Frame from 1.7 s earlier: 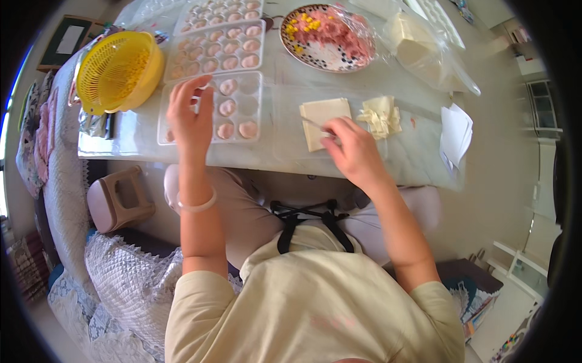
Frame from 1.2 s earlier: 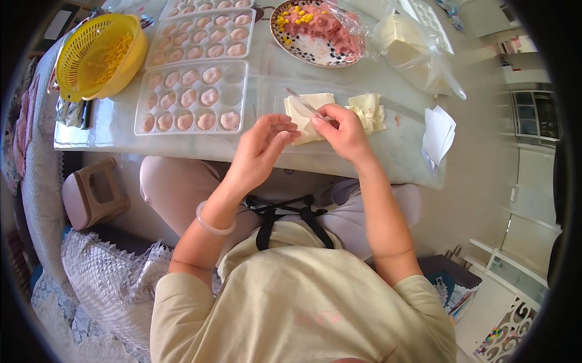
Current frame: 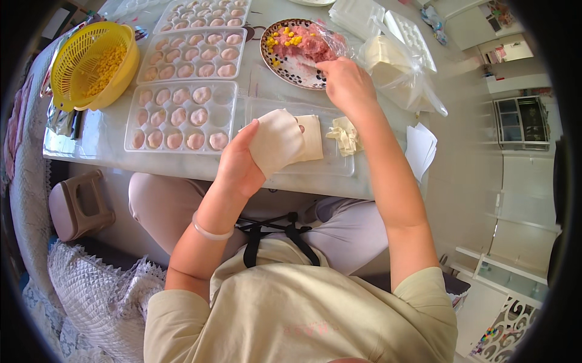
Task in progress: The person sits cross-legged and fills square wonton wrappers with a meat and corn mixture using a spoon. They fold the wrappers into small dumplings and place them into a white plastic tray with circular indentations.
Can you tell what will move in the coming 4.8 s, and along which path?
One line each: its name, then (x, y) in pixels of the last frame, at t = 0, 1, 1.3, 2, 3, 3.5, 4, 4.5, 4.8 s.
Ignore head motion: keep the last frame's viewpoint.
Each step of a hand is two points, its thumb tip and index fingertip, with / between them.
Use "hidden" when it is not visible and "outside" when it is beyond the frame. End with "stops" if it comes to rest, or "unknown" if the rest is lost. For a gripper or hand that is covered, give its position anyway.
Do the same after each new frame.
metal filling spatula: (311, 64) (296, 128) (298, 111) (298, 82) (295, 61) (293, 73) (289, 87) (273, 104) (295, 115)
square wonton wrapper: (276, 141) (275, 109) (277, 112) (274, 92) (264, 105) (269, 86) (262, 92) (264, 94) (257, 96)
left hand: (257, 119)/(285, 115) (249, 95)/(279, 87) (254, 96)/(284, 87) (241, 90)/(268, 77) (237, 99)/(260, 85) (249, 74)/(269, 66) (238, 84)/(260, 73) (239, 88)/(262, 76) (231, 89)/(255, 75)
right hand: (333, 74)/(318, 65) (329, 158)/(313, 138) (328, 138)/(315, 120) (325, 101)/(313, 84) (314, 73)/(305, 64) (314, 80)/(303, 73) (310, 109)/(299, 92) (301, 132)/(287, 111) (319, 138)/(311, 120)

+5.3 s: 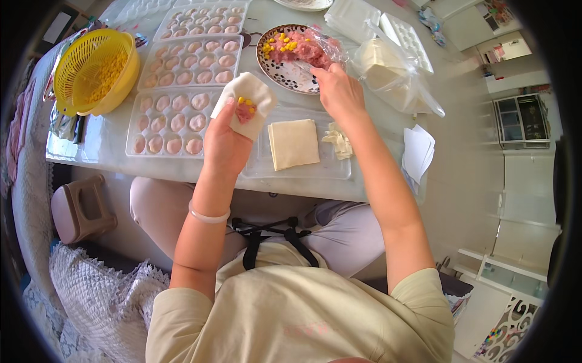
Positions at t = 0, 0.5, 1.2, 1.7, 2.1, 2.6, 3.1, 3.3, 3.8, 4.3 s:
metal filling spatula: (306, 67) (317, 80) (285, 133) (304, 127) (291, 139) (291, 147) (282, 153) (281, 145) (294, 138) (296, 137)
square wonton wrapper: (246, 105) (246, 107) (247, 113) (253, 119) (250, 119) (260, 125) (262, 117) (265, 116) (272, 117) (268, 119)
left hand: (230, 98)/(244, 83) (225, 98)/(244, 84) (221, 103)/(248, 87) (225, 106)/(253, 93) (225, 107)/(253, 94) (239, 112)/(265, 104) (236, 108)/(267, 100) (242, 108)/(273, 99) (259, 118)/(267, 104) (258, 116)/(267, 102)
right hand: (323, 80)/(316, 73) (334, 85)/(326, 82) (314, 153)/(299, 135) (323, 147)/(316, 130) (316, 157)/(305, 141) (316, 163)/(305, 148) (312, 167)/(302, 153) (308, 162)/(298, 147) (317, 156)/(307, 141) (324, 157)/(316, 141)

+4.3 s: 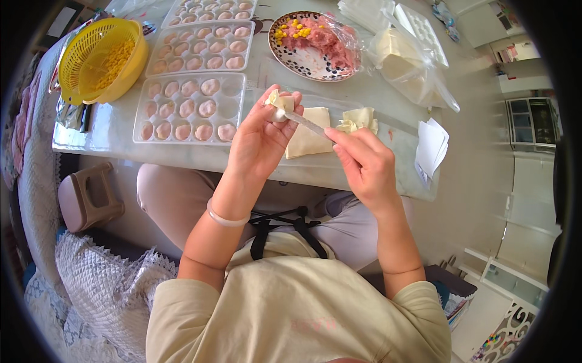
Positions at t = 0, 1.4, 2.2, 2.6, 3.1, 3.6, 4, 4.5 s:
metal filling spatula: (309, 124) (302, 132) (306, 140) (313, 136) (329, 131) (323, 131) (277, 137) (312, 107)
square wonton wrapper: (279, 105) (288, 119) (278, 131) (252, 120) (224, 109) stops
left hand: (269, 102)/(279, 89) (294, 130)/(300, 116) (288, 136)/(281, 126) (226, 111)/(228, 96) (226, 110)/(222, 106) (227, 109)/(221, 103) (230, 120)/(223, 106) (299, 152)/(302, 140)
right hand: (338, 146)/(330, 130) (337, 150)/(327, 135) (332, 152)/(328, 144) (339, 150)/(337, 143) (353, 147)/(351, 141) (346, 145)/(344, 140) (294, 149)/(298, 144) (315, 124)/(309, 128)

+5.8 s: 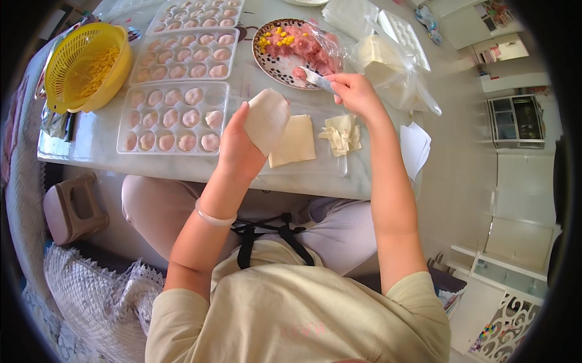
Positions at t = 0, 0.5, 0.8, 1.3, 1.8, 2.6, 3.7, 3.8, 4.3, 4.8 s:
metal filling spatula: (318, 81) (278, 123) (295, 122) (297, 136) (272, 46) (288, 74) (273, 112) (274, 107) (290, 130) (287, 135)
square wonton wrapper: (266, 121) (266, 112) (262, 114) (259, 113) (256, 107) (259, 88) (251, 108) (255, 113) stops
left hand: (246, 102)/(273, 96) (240, 97)/(272, 87) (237, 97)/(270, 87) (233, 98)/(264, 86) (236, 92)/(256, 84) (238, 76)/(257, 71) (226, 90)/(252, 79) (227, 92)/(254, 82) (227, 97)/(246, 83) (231, 99)/(254, 84)
right hand: (332, 87)/(325, 83) (310, 152)/(293, 132) (326, 153)/(312, 135) (323, 160)/(312, 141) (290, 58)/(283, 52) (306, 82)/(297, 76) (300, 143)/(290, 124) (302, 133)/(292, 116) (315, 152)/(306, 136) (315, 155)/(304, 139)

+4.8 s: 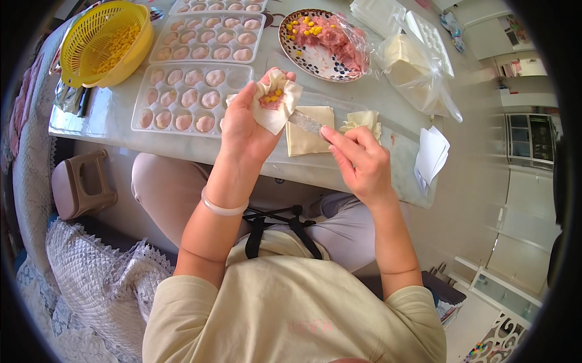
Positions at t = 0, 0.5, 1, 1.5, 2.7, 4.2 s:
metal filling spatula: (309, 124) (309, 124) (306, 129) (298, 132) (318, 125) (316, 135)
square wonton wrapper: (276, 102) (285, 108) (283, 103) (289, 101) (303, 108) (289, 123)
left hand: (254, 83)/(279, 71) (269, 86)/(289, 82) (268, 83)/(288, 79) (270, 85)/(298, 87) (288, 108)/(315, 98) (287, 130)/(292, 117)
right hand: (335, 147)/(327, 130) (333, 149)/(326, 130) (330, 150)/(322, 132) (328, 154)/(320, 137) (346, 152)/(339, 133) (342, 150)/(337, 142)

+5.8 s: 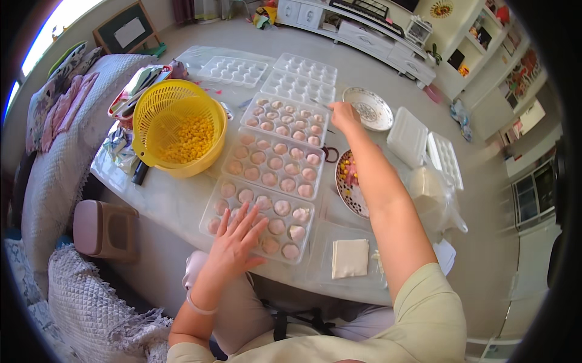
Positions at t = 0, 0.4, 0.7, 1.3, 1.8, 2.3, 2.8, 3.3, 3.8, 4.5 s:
metal filling spatula: (321, 103) (365, 102) (409, 103) (351, 271) (351, 261) (351, 252) (375, 228) (369, 190) (379, 200) (349, 235)
square wonton wrapper: (350, 258) (350, 258) (350, 258) (350, 258) (350, 258) (347, 256) (344, 260) (336, 247) (334, 218) (322, 208)
plastic tray of dumplings: (257, 219) (258, 218) (260, 200) (270, 161) stops
plastic tray of dumplings: (275, 163) (275, 163) (277, 148) (282, 121) (292, 127) stops
plastic tray of dumplings: (286, 120) (286, 120) (287, 109) (291, 91) (304, 103) stops
empty plastic dumpling tray: (301, 79) (304, 76) (350, 69) (279, 258) (259, 230) stops
left hand: (260, 260)/(265, 220) (260, 260)/(265, 218) (265, 230)/(276, 186) (241, 164)/(245, 132) (227, 237)/(232, 212) (323, 269)/(329, 254) (334, 241)/(349, 239) (318, 224)/(344, 223) (319, 196)/(340, 196) (300, 190)/(325, 186)
right hand: (334, 113)/(328, 107) (339, 92)/(337, 93) (397, 116)/(392, 121) (342, 273)/(344, 270) (323, 269)/(326, 260) (343, 258)/(343, 260) (380, 243)/(376, 233) (386, 207)/(377, 196) (392, 208)/(384, 198) (371, 257)/(363, 239)

